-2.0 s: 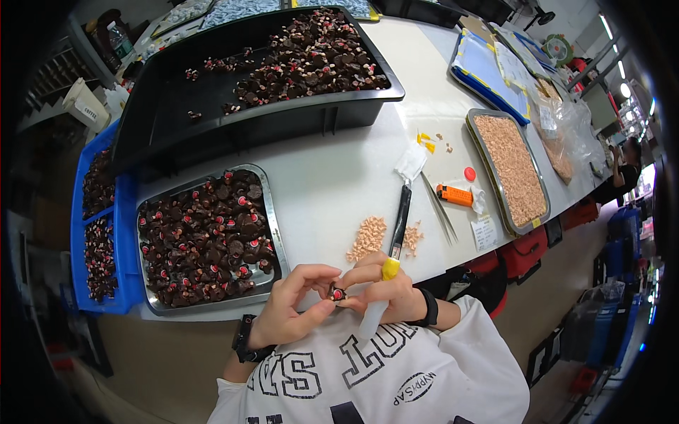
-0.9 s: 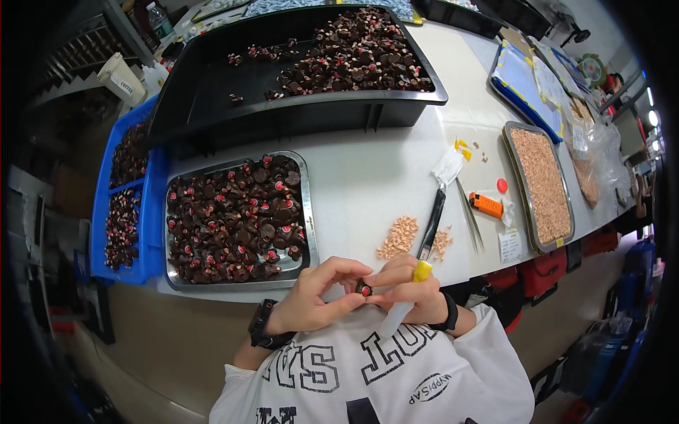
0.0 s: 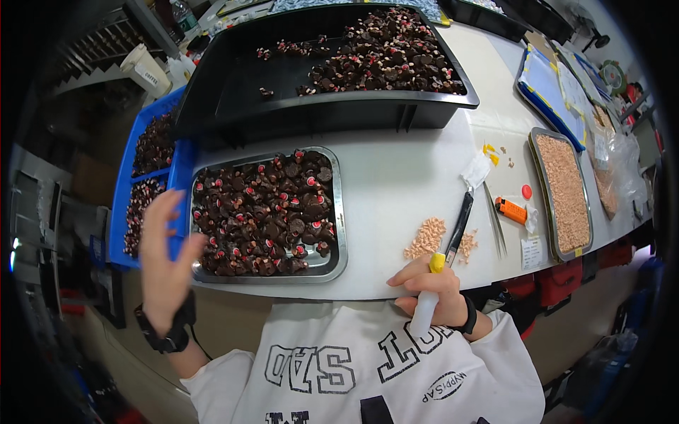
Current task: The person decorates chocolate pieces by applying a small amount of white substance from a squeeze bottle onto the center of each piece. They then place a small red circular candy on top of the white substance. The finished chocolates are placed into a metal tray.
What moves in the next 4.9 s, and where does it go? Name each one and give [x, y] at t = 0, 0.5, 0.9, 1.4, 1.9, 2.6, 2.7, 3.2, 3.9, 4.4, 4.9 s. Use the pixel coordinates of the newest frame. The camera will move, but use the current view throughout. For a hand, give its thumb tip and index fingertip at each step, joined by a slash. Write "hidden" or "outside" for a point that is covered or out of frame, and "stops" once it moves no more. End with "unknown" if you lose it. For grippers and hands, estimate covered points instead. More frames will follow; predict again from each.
squeeze bottle with yellow tip: [429, 297] [427, 295] [421, 295] [418, 296] [428, 306] [435, 308] [429, 309] [421, 305] [409, 305] [374, 300] [385, 299]
metal tray of chocolate pieces: [267, 215] [267, 215] [267, 215] [267, 215] [267, 215] [267, 215] [267, 215] [267, 215] [285, 205] [285, 205] [298, 208]
brown piece with red spot: hidden hidden hidden hidden [366, 314] [362, 306] [323, 303] [188, 291] [202, 267] [208, 265] [222, 266]
left hand: [198, 239]/[178, 193] [242, 212]/[223, 171] [244, 222]/[228, 184] [218, 204]/[218, 182] [366, 326]/[381, 306] [357, 308]/[366, 289] [318, 308]/[313, 287] [186, 295]/[181, 282] [205, 274]/[196, 255] [212, 271]/[203, 254] [227, 274]/[217, 255]
right hand: [395, 303]/[411, 285] [394, 299]/[408, 282] [390, 298]/[400, 282] [390, 298]/[395, 285] [394, 310]/[402, 291] [402, 332]/[410, 288] [396, 324]/[400, 288] [389, 313]/[391, 288] [379, 301]/[379, 279] [377, 293]/[357, 283] [368, 298]/[366, 280]

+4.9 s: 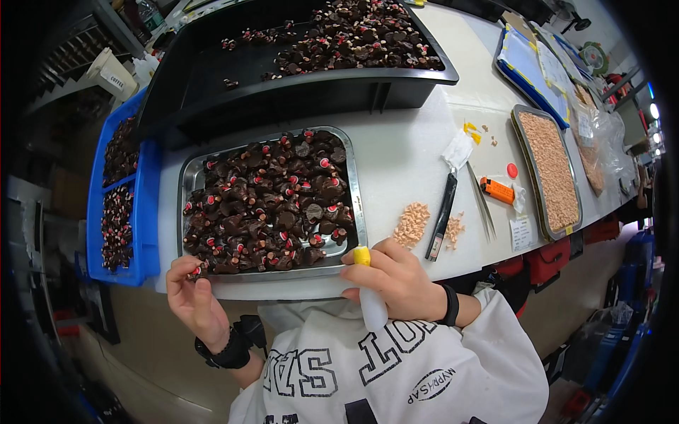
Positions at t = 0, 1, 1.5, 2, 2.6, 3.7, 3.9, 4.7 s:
squeeze bottle with yellow tip: [370, 293] [383, 293] [416, 299] [418, 307] [418, 303] [417, 308] [431, 310] [546, 209]
metal tray of chocolate pieces: [271, 204] [292, 195] stops
brown piece with red spot: [196, 272] [220, 261] [307, 294] [341, 288] [348, 288] [344, 289] [345, 287] [341, 296]
left hand: [202, 281]/[191, 261] [224, 269]/[212, 248] [310, 306]/[307, 287] [336, 304]/[336, 269] [341, 304]/[346, 270] [339, 303]/[340, 271] [337, 301]/[340, 269] [334, 313]/[339, 278]
right hand: [352, 292]/[348, 274] [357, 292]/[355, 272] [392, 338]/[385, 282] [422, 347]/[382, 293] [424, 322]/[380, 293] [421, 326]/[379, 303] [430, 335]/[395, 305] [533, 206]/[545, 194]

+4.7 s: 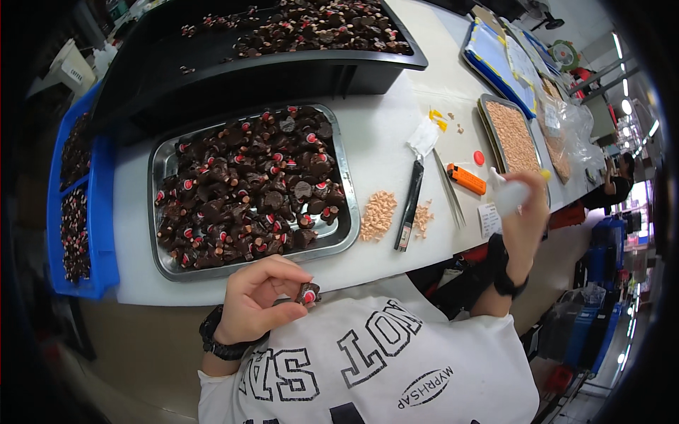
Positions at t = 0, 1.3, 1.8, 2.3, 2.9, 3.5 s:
squeeze bottle with yellow tip: [516, 193] [349, 293] [371, 300] [372, 295] [361, 288] [365, 288]
right hand: [502, 191]/[515, 178] [331, 315]/[326, 288] [339, 315]/[339, 296] [336, 309]/[338, 286] [331, 305]/[330, 275] [335, 303]/[339, 281]

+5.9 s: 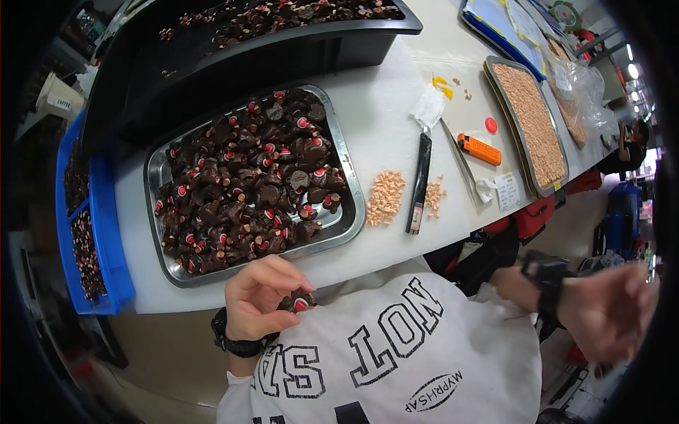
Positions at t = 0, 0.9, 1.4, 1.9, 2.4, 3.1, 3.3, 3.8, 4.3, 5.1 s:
squeeze bottle with yellow tip: hidden [398, 291] [396, 288] [398, 287] [396, 291] [423, 298] [501, 237] [409, 242] [412, 241] [425, 287]
brown piece with red spot: [300, 302] [313, 296] [316, 297] [313, 296] [307, 294] [303, 298] [302, 298] [305, 301] [307, 298] [337, 307]
left hand: [297, 326]/[289, 285] [311, 318]/[302, 281] [312, 319]/[306, 281] [311, 319]/[302, 280] [302, 322]/[293, 277] [300, 320]/[290, 280] [297, 322]/[288, 281] [299, 324]/[292, 283] [302, 322]/[295, 282] [328, 329]/[338, 276]

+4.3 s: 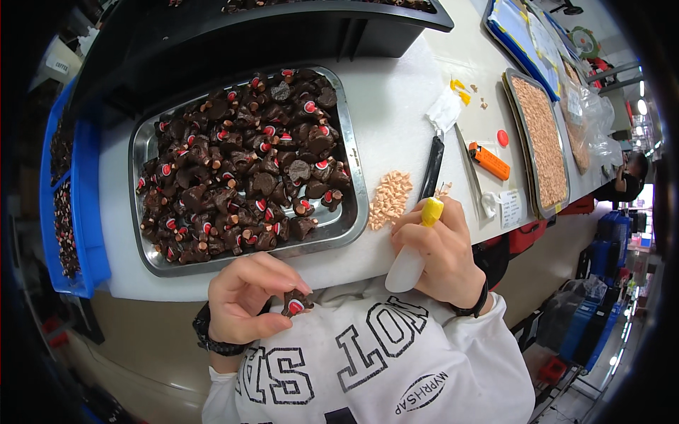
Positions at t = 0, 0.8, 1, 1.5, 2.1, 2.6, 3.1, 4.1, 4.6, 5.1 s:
squeeze bottle with yellow tip: [413, 250] [425, 302] [406, 307] [396, 293] [468, 300] [455, 249] [475, 281] [391, 294] [398, 293] [387, 283]
brown piece with red spot: [296, 303] [326, 313] [331, 297] [325, 293] [317, 291] [317, 293] [325, 285] [327, 275] [324, 274] [324, 262]
left hand: [289, 328]/[284, 284] [315, 335]/[330, 280] [326, 321]/[334, 262] [320, 314]/[320, 262] [318, 308]/[318, 272] [318, 313]/[311, 274] [332, 304]/[323, 268] [329, 283]/[326, 279] [335, 284]/[315, 261] [333, 278]/[318, 242]
right hand: [401, 253]/[397, 234] [380, 283]/[395, 291] [349, 293]/[369, 307] [344, 288]/[361, 298] [420, 263]/[441, 271] [439, 249]/[446, 235] [436, 274]/[448, 263] [346, 281]/[358, 289] [355, 283]/[372, 281] [352, 280]/[365, 268]

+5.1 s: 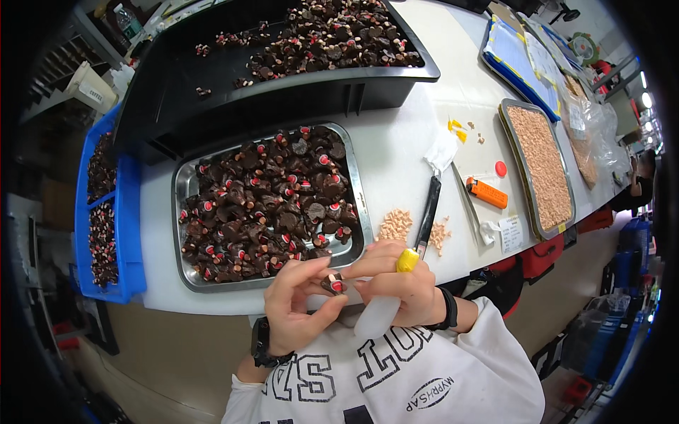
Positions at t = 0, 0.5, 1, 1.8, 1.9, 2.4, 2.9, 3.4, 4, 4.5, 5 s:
squeeze bottle with yellow tip: [386, 301] [413, 288] [404, 286] [400, 291] [399, 292] [405, 292] [404, 294] [408, 306] [412, 313] [404, 320] [402, 316]
brown piece with red spot: [334, 284] [298, 313] hidden hidden hidden hidden hidden hidden hidden hidden hidden
brown piece with red spot: hidden hidden hidden hidden hidden hidden hidden [323, 326] [308, 300] [323, 313] [332, 312]
left hand: [343, 298]/[329, 267] [303, 322]/[291, 293] [109, 280]/[98, 269] outside outside [238, 281]/[231, 248] [235, 208]/[237, 192] [326, 341]/[327, 326] [304, 315]/[311, 285] [321, 331]/[321, 296] [326, 329]/[329, 295]
right hand: [358, 299]/[366, 288] [377, 276]/[391, 274] [373, 275]/[383, 273] [366, 292]/[383, 281] [365, 293]/[382, 281] [372, 290]/[382, 280] [369, 296]/[374, 287] [368, 305]/[376, 302] [392, 353]/[370, 303] [427, 361]/[362, 317] [413, 344]/[360, 314]

